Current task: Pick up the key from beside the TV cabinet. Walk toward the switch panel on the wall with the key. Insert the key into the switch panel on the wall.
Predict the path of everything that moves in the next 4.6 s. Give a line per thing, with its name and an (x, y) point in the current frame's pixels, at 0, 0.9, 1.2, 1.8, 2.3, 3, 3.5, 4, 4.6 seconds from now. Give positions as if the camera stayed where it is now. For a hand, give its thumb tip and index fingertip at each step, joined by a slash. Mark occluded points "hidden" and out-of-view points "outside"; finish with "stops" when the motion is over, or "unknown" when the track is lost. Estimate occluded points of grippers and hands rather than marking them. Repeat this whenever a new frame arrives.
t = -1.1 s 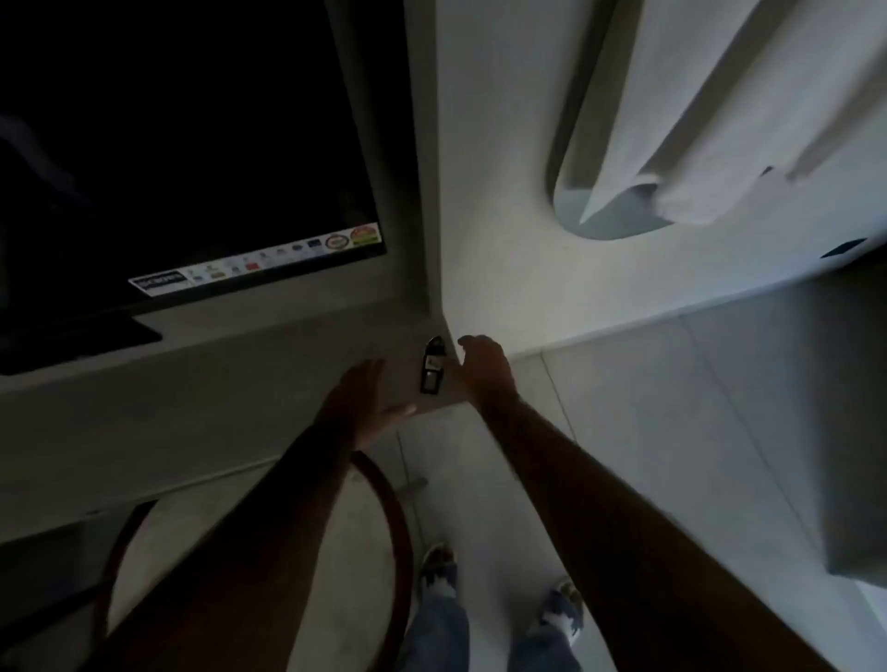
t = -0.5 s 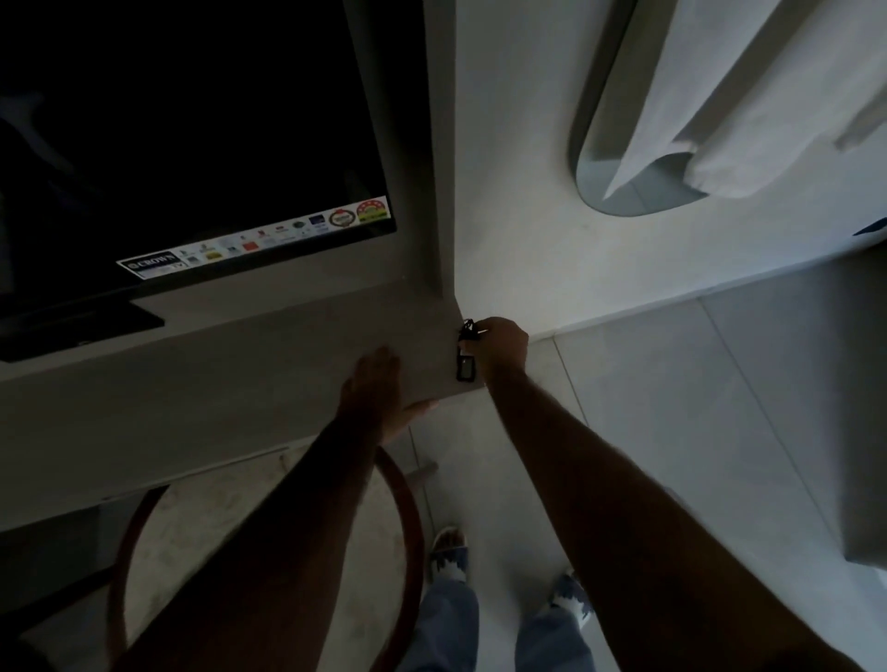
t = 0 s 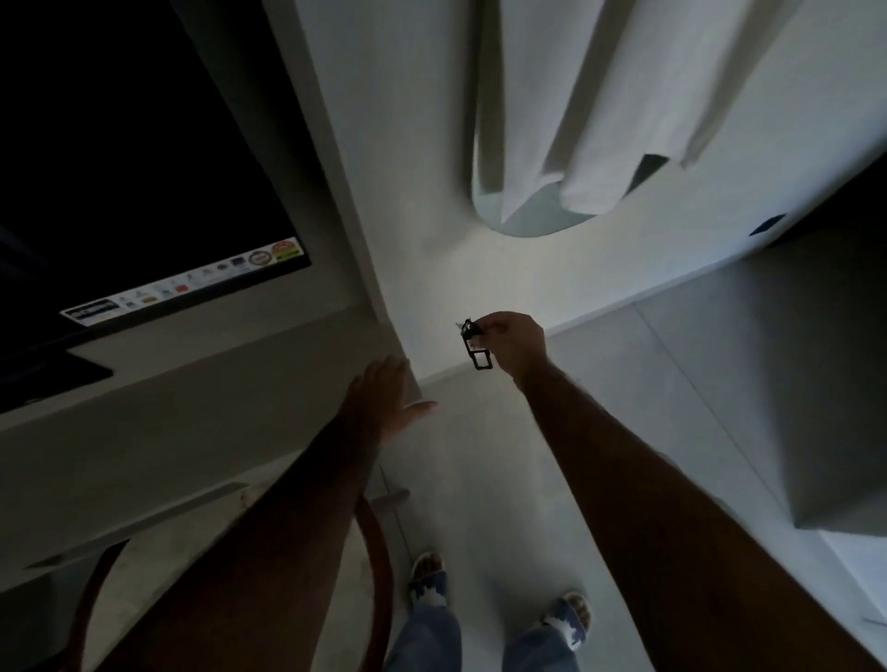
key with black rectangular fob: (475, 344) outside outside outside outside outside outside outside outside
left hand: (435, 401)/(401, 355) outside outside outside outside outside outside outside outside
right hand: (473, 345)/(474, 333) outside outside outside outside outside outside outside outside

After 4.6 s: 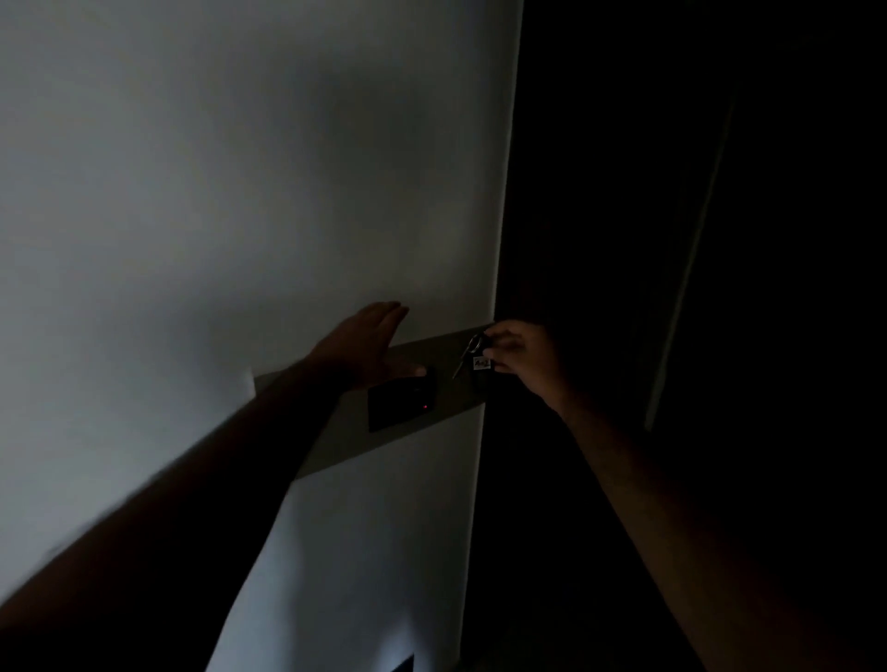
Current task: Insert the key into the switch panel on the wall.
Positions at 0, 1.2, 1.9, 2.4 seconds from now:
key with black rectangular fob: (478, 358) (422, 337) (418, 370) (418, 376)
left hand: (420, 368)/(401, 303) (399, 306)/(359, 256) (392, 305)/(339, 251) (389, 308)/(337, 253)
right hand: (491, 356)/(490, 341) (428, 329)/(427, 320) (424, 364)/(419, 352) (424, 371)/(414, 354)

